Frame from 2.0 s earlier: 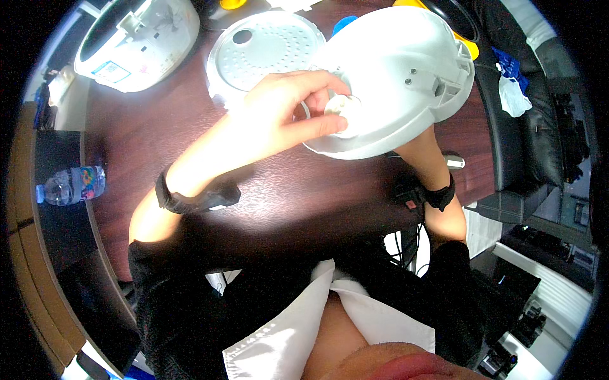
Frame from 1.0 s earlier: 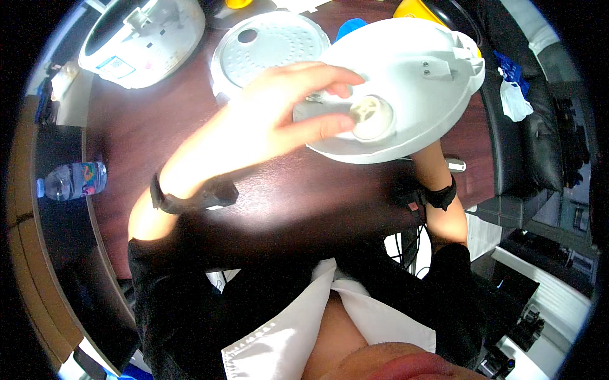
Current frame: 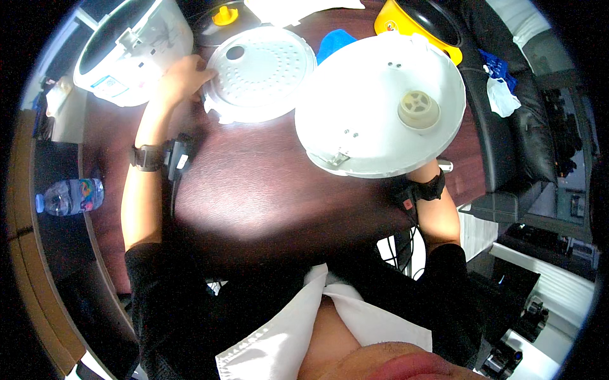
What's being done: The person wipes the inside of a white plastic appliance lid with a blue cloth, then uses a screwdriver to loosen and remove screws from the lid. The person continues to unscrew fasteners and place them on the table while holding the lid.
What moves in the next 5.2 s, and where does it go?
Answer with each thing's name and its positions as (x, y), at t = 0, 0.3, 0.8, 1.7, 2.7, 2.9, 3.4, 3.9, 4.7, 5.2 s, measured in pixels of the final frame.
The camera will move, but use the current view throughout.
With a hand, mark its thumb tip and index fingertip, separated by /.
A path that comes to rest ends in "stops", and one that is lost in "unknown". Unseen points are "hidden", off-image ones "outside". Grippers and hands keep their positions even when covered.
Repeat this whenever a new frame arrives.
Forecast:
white plastic appliance lid: (381, 104) (385, 117) (344, 161) (341, 173) (282, 160) (283, 162) (282, 167) (282, 170) (284, 175) (284, 176)
blue cloth: (335, 43) (335, 43) (335, 43) (335, 43) (335, 43) (367, 98) (376, 92) (269, 167) (284, 146) (284, 150)
left hand: (213, 72)/(203, 69) (210, 75)/(200, 73) (297, 108)/(305, 64) (302, 105)/(310, 98) (229, 128)/(233, 111) (227, 146)/(232, 128) (225, 147)/(231, 128) (226, 147)/(227, 111) (236, 171)/(222, 121) (229, 169)/(225, 118)
right hand: (367, 129)/(398, 75) (373, 134)/(397, 83) (338, 140)/(342, 87) (325, 151)/(316, 133) (385, 61)/(394, 53) (379, 61)/(382, 64) (451, 14)/(439, 8) (242, 137)/(240, 112) (272, 125)/(259, 117) (261, 136)/(245, 128)

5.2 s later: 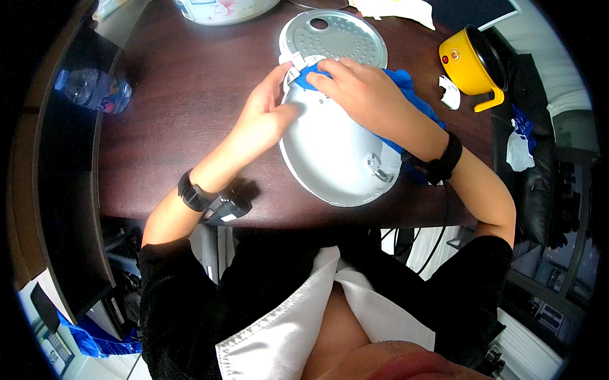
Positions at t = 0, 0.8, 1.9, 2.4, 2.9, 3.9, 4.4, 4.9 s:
white plastic appliance lid: (340, 135) (337, 139) (337, 140) (335, 137) (331, 120) (318, 110) (320, 109) (311, 88)
blue cloth: (400, 93) (393, 94) (381, 104) (386, 115) (378, 117) (354, 107) (354, 113) (388, 102)
left hand: (291, 109)/(304, 64) (295, 112)/(303, 68) (291, 114)/(306, 66) (291, 114)/(307, 69) (282, 101)/(293, 55) (269, 63)/(281, 51) (275, 60)/(286, 47) (269, 97)/(279, 58)
right hand: (331, 92)/(322, 79) (318, 107)/(296, 96) (330, 125)/(314, 109) (336, 162)/(320, 155) (392, 127)/(376, 109) (314, 140)/(295, 121) (295, 128)/(283, 94) (357, 159)/(336, 146)

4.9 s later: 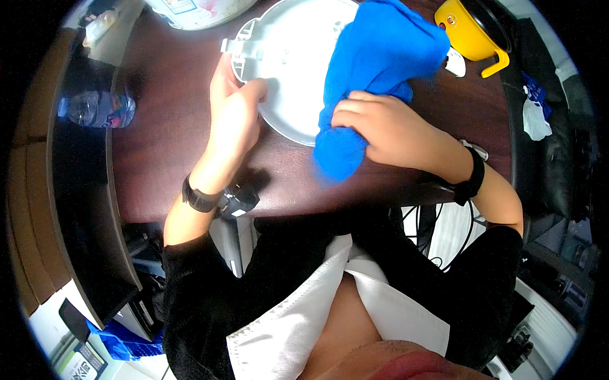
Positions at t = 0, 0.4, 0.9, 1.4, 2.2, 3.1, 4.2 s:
blue cloth: (373, 68) (417, 51) (383, 64) (384, 51) (362, 34) (468, 82) (443, 67)
gray-handled screwdriver: (476, 149) (476, 149) (476, 149) (476, 149) (476, 149) (476, 149) (422, 82)
left hand: (262, 86)/(264, 47) (245, 78)/(246, 46) (243, 82)/(247, 50) (246, 80)/(247, 33) (255, 68)/(263, 14) (236, 65)/(240, 35) (235, 51)/(243, 28)
right hand: (362, 137)/(339, 126) (432, 44)/(437, 37) (368, 107)/(357, 83) (376, 29)/(373, 28) (323, 45)/(306, 26) (524, 72)/(528, 64) (432, 106)/(424, 101)

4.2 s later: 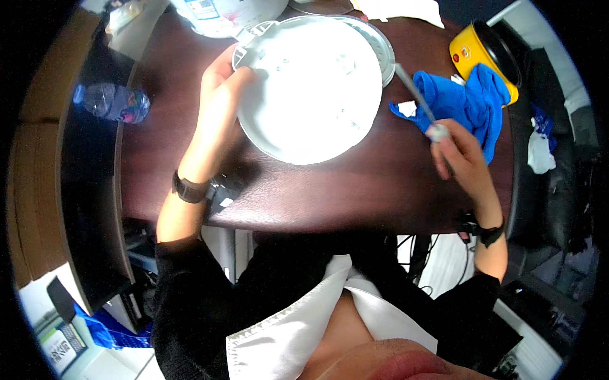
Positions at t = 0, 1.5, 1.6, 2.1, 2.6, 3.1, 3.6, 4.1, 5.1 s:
white plastic appliance lid: (308, 90) (292, 87) (289, 87) (282, 91) (273, 91) (281, 87) (280, 90) (283, 87) (288, 82)
gray-handled screwdriver: (430, 119) (336, 123) (336, 124) (336, 93) (341, 131) (329, 81) (336, 120) (321, 79) (335, 142)
left hand: (255, 69)/(265, 45) (260, 81)/(263, 30) (257, 87)/(260, 30) (252, 95)/(255, 29) (244, 99)/(246, 30) (250, 91)/(243, 28) (244, 99)/(247, 30) (246, 98)/(243, 29) (250, 102)/(244, 32)
right hand: (437, 142)/(431, 136) (324, 94)/(342, 137) (324, 99)/(343, 141) (335, 91)/(366, 131) (326, 100)/(358, 150) (330, 86)/(373, 115) (322, 99)/(354, 145) (318, 101)/(365, 104) (319, 95)/(341, 155)

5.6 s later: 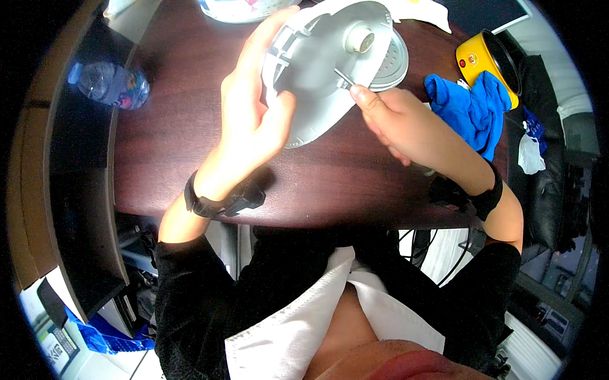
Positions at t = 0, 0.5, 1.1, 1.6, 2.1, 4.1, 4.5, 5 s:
gray-handled screwdriver: (352, 85) (364, 141) (345, 76) (367, 142) (369, 126) (371, 140) (370, 123) (346, 82)
left hand: (281, 91)/(287, 12) (278, 94)/(281, 17) (276, 92)/(274, 19) (280, 92)/(270, 22) (274, 90)/(264, 22) (294, 105)/(280, 23) (289, 104)/(287, 21) (285, 102)/(285, 19)
right hand: (356, 83)/(385, 132) (345, 88)/(366, 150) (352, 88)/(381, 108) (340, 91)/(367, 150) (344, 87)/(364, 140) (347, 102)/(372, 159) (356, 94)/(378, 142) (351, 89)/(383, 117)

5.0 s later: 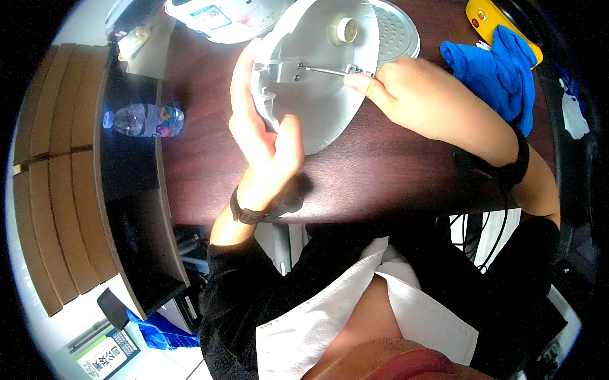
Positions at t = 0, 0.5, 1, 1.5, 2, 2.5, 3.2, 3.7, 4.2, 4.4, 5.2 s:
white plastic appliance lid: (316, 74) (316, 72) (313, 72) (299, 72) (297, 70) (296, 71) (298, 75) (300, 71) (300, 73) (294, 69) (293, 69)
gray-handled screwdriver: (343, 74) (382, 129) (338, 76) (329, 74) (366, 120) (325, 63) (320, 79) (367, 118) (326, 66) (319, 65) (322, 61)
left hand: (284, 111)/(250, 42) (284, 108)/(249, 43) (281, 109)/(245, 42) (280, 111)/(250, 46) (271, 104)/(234, 41) (269, 104)/(231, 43) (272, 109)/(233, 45) (275, 101)/(233, 44) (274, 109)/(235, 44) (272, 101)/(229, 43) (269, 105)/(231, 45)
right hand: (346, 81)/(395, 100) (343, 87)/(394, 138) (346, 81)/(388, 103) (334, 85)/(375, 107) (327, 79)/(376, 136) (331, 80)/(371, 75) (325, 84)/(375, 121) (328, 80)/(372, 132) (328, 77)/(386, 93) (326, 74)/(383, 95) (329, 78)/(370, 71)

